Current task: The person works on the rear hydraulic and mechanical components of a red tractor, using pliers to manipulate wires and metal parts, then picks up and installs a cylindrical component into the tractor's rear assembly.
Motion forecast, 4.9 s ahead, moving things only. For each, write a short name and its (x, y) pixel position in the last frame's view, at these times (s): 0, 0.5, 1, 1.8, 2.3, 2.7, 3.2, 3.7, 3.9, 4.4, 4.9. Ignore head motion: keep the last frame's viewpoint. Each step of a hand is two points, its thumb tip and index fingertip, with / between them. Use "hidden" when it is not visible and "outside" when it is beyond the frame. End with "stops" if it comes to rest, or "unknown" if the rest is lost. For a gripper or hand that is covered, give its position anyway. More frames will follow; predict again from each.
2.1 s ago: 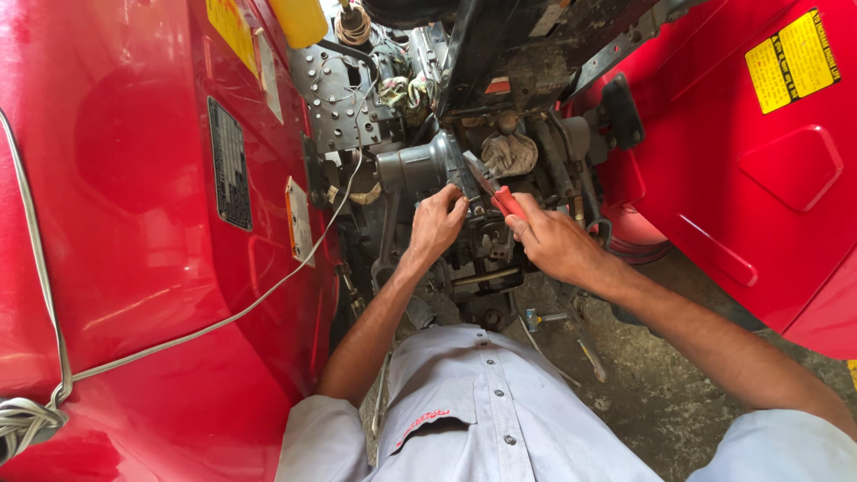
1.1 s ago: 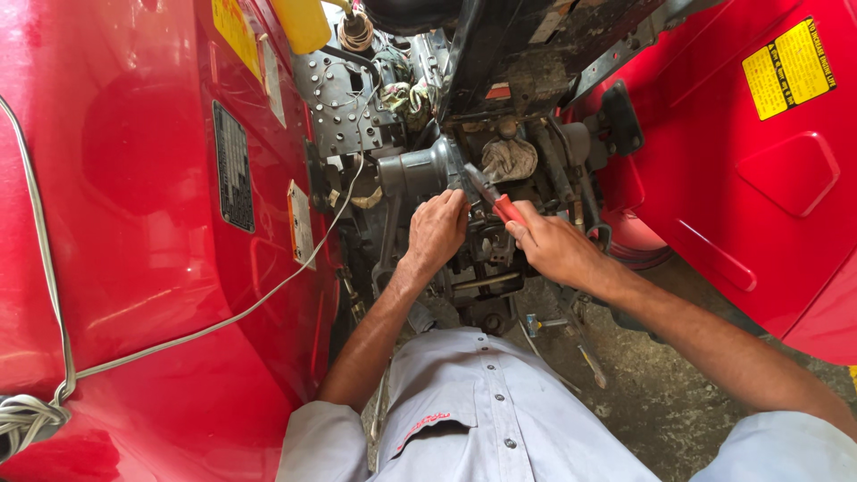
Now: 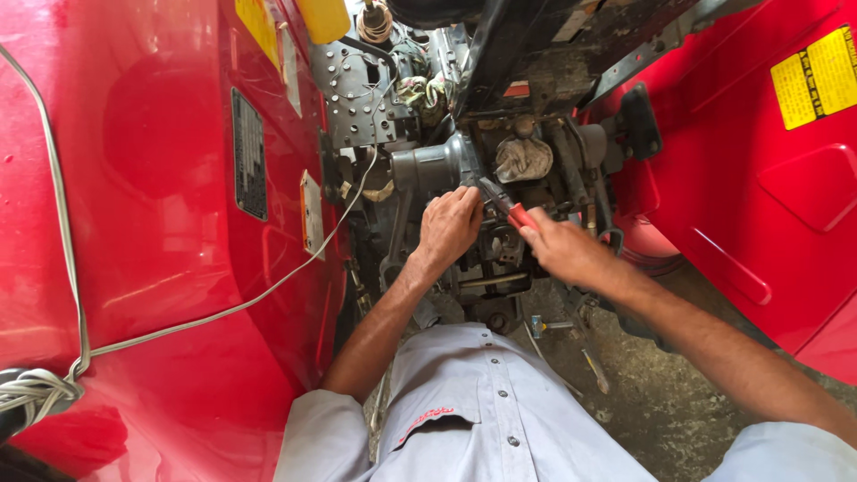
red-handled pliers: (513, 210) (514, 213) (503, 219) (502, 218) (503, 218) (505, 219) (502, 217) (499, 211) (494, 217) (505, 210) (508, 216)
right hand: (522, 228)/(529, 218) (527, 229)/(520, 219) (516, 238)/(515, 227) (513, 238)/(514, 225) (519, 236)/(521, 225) (520, 236)/(520, 230) (516, 239)/(523, 229) (513, 236)/(520, 223) (506, 239)/(514, 229) (519, 231)/(526, 220) (520, 234)/(524, 224)

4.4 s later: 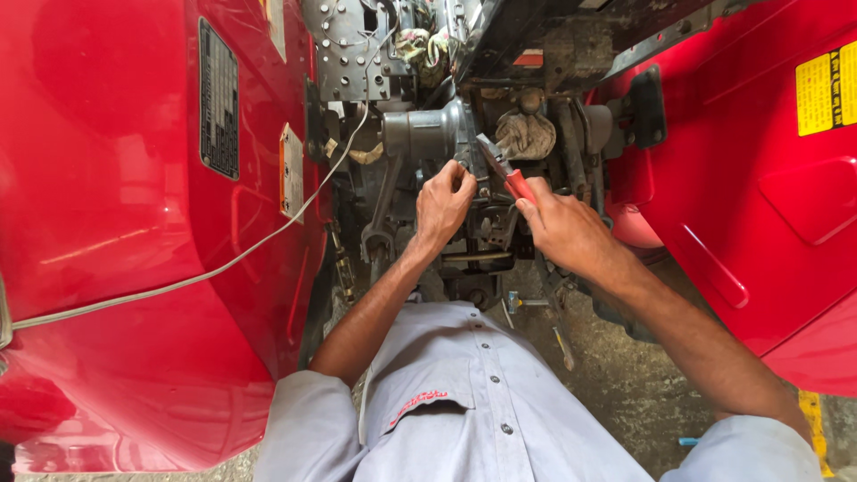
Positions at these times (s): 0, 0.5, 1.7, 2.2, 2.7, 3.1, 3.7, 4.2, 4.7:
red-handled pliers: (512, 179) (514, 187) (514, 185) (533, 197) (529, 212) (502, 184) (503, 189) (505, 185) (499, 188)
small metal pin: hidden hidden (468, 174) (471, 159) (458, 153) (458, 154) (458, 155) (457, 156) (460, 164)
left hand: (471, 174)/(462, 182) (475, 176)/(469, 178) (470, 173)/(462, 173) (465, 161)/(467, 155) (460, 163)/(457, 141) (461, 172)/(461, 133) (468, 176)/(469, 143) (462, 164)/(458, 151) (463, 168)/(455, 156)
right hand: (525, 204)/(532, 192) (525, 208)/(530, 197) (528, 204)/(518, 196) (553, 220)/(533, 214) (535, 237)/(522, 226) (507, 210)/(515, 168) (514, 214)/(513, 180) stops

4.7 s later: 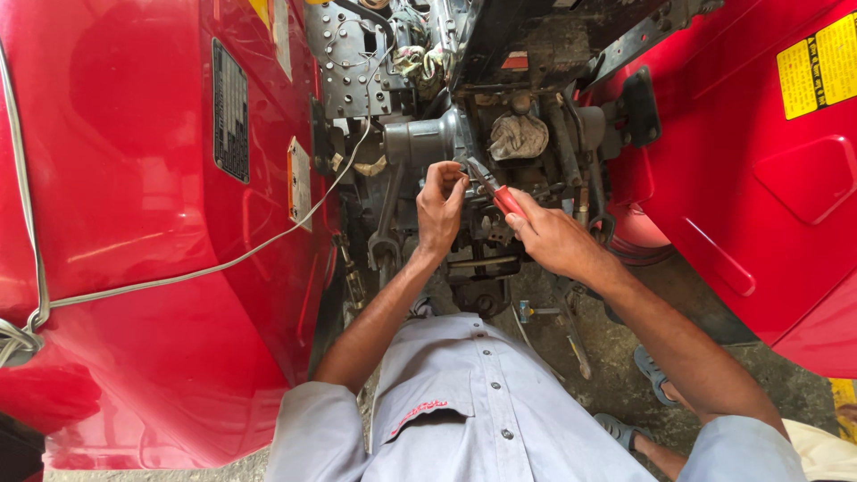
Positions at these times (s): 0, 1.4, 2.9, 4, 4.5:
red-handled pliers: (498, 194) (499, 179) (496, 180) (586, 211) (542, 249)
small metal pin: (462, 175) (463, 176) (459, 158) (475, 205) (493, 284)
left hand: (465, 178)/(457, 168) (465, 180)/(458, 163) (461, 169)/(451, 149) (466, 212)/(463, 200) (489, 293)/(487, 279)
right hand: (511, 217)/(510, 186) (516, 202)/(511, 170) (503, 203)/(504, 171) (568, 238)/(558, 217) (510, 282)/(510, 275)

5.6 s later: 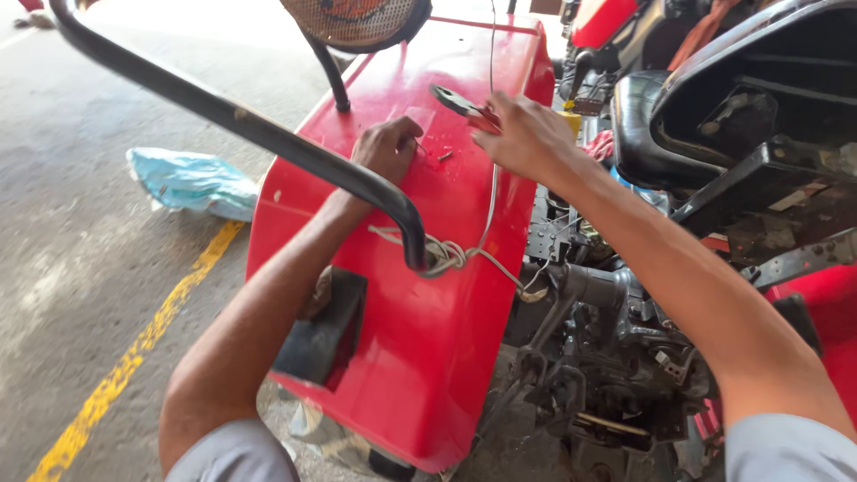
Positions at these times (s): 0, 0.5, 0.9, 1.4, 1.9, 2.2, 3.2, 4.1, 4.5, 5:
red-handled pliers: (477, 115) (447, 92) (468, 90) hidden hidden hidden hidden hidden hidden hidden
small metal pin: (419, 147) (423, 128) (423, 128) hidden hidden hidden hidden hidden hidden hidden
left hand: (411, 136)/(416, 131) (404, 124)/(415, 115) (409, 110)/(408, 110) (456, 139)/(461, 137) (630, 392)/(643, 384) outside outside outside outside outside
right hand: (471, 137)/(490, 121) (438, 106)/(461, 92) (493, 193)/(491, 168) outside outside outside outside outside outside outside

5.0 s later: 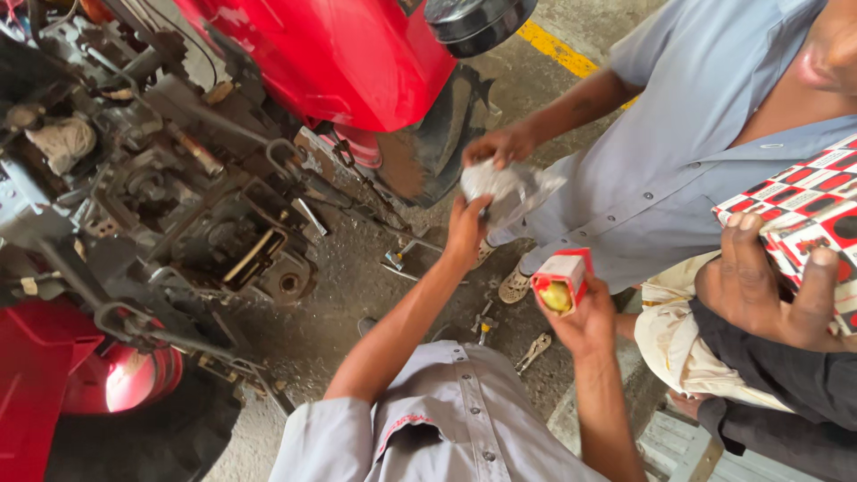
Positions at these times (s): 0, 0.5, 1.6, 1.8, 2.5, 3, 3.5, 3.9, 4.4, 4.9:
small red and white carton: (564, 278) (488, 262) (296, 257) (313, 263) (468, 189) (396, 157) stops
yellow plastic wrapper: (556, 296) hidden (253, 385) (247, 393) (285, 292) (315, 211) (282, 241) (261, 239) (251, 241) (247, 255)
left hand: (488, 195)/(480, 191) (432, 252)/(474, 253) (212, 403)/(228, 407) (197, 409)/(222, 411) (236, 303)/(260, 313) (288, 233)/(299, 234) (237, 226)/(229, 248) (228, 241)/(223, 254) (201, 235)/(204, 249) (213, 248)/(209, 266)
right hand: (589, 275)/(569, 258) (498, 274)/(533, 227) (306, 261)/(333, 217) (345, 242)/(336, 227) (471, 182)/(493, 165) (337, 208)/(313, 209) (296, 241)/(300, 258) (260, 231)/(265, 238) (257, 243)/(252, 233) (238, 252)/(239, 249)

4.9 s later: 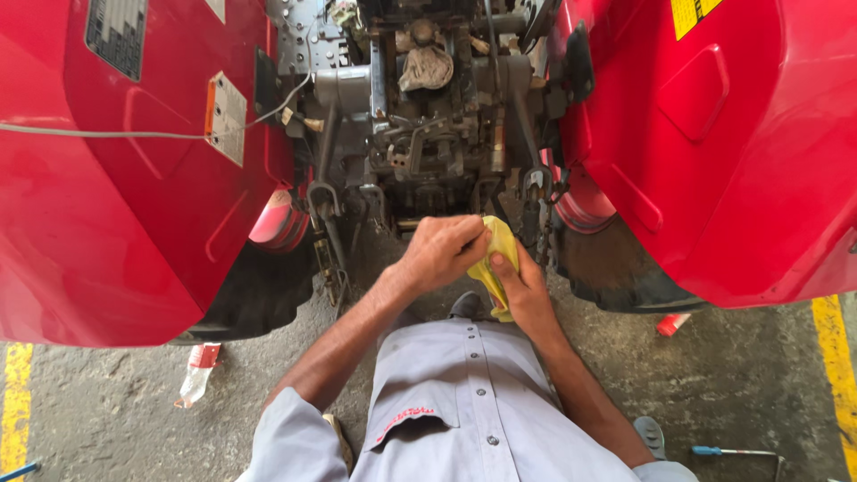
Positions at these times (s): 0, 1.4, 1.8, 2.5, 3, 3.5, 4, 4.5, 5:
yellow plastic wrapper: (497, 261) (490, 227) (510, 226) (517, 252) (523, 256) (518, 249) (496, 207) (555, 289) (494, 291)
silver metal cylinder: hidden hidden (499, 186) (498, 222) (499, 228) (484, 224) (483, 205) (381, 191) (455, 228)
left hand: (487, 236)/(468, 242) (482, 227)/(461, 235) (493, 219)/(486, 216) (491, 211)/(501, 216) (480, 205)/(491, 215) (494, 219)/(496, 222) (425, 193)/(450, 200) (323, 202)/(355, 204) (427, 211)/(436, 221)
right hand: (496, 255)/(485, 240) (492, 232)/(493, 206) (521, 215)/(512, 195) (534, 231)/(516, 228) (535, 234)/(519, 232) (539, 221)/(530, 233) (556, 212)/(541, 222) (587, 287)/(595, 290) (521, 266)/(505, 246)

